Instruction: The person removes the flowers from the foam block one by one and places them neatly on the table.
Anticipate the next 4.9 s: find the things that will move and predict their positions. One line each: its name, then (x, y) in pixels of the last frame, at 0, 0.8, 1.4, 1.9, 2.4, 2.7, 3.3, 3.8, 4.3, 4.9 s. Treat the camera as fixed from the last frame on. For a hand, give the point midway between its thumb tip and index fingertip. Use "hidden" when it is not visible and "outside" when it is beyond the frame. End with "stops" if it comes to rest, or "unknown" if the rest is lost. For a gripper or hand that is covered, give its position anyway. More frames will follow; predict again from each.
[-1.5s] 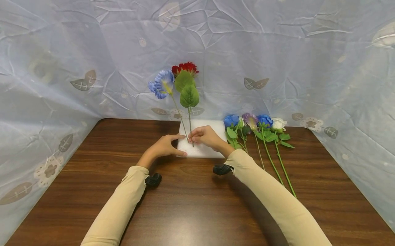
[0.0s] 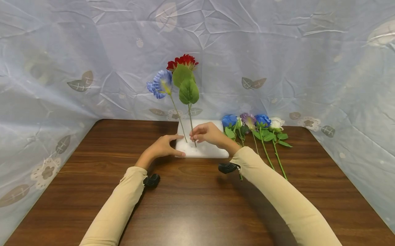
red flower with green leaves: (188, 98) (206, 107) (229, 112) (256, 115) (281, 122) (292, 126) (303, 136) (300, 139) (296, 142) (291, 142)
right hand: (191, 136) (218, 145) (238, 150) (261, 154) (284, 161) (291, 164) (303, 173) (306, 175) (304, 175) (300, 174)

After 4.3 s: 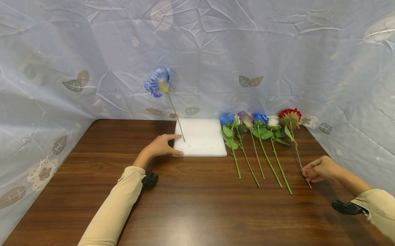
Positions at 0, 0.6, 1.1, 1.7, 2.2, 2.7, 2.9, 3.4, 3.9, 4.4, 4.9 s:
right hand: (302, 173) (298, 172) (297, 173) (297, 170) (297, 168) (289, 158) (276, 148) (244, 134) (209, 130) (193, 132) (186, 134)

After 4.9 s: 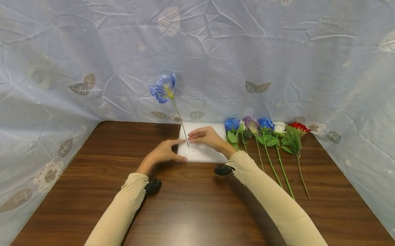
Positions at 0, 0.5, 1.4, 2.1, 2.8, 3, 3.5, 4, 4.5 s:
pale blue ruffled flower with bare stem: (174, 103) (174, 103) (174, 103) (173, 102) (172, 99) (172, 99) (183, 104) (209, 106) (239, 111)
right hand: (190, 138) (186, 140) (185, 142) (184, 141) (185, 139) (187, 140) (201, 144) (223, 148) (250, 155)

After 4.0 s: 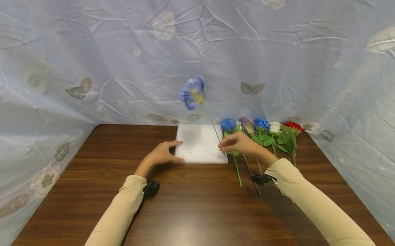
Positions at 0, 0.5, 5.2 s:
pale blue ruffled flower with bare stem: (206, 107) (235, 112) (307, 145)
right hand: (220, 148) (246, 154) (313, 175)

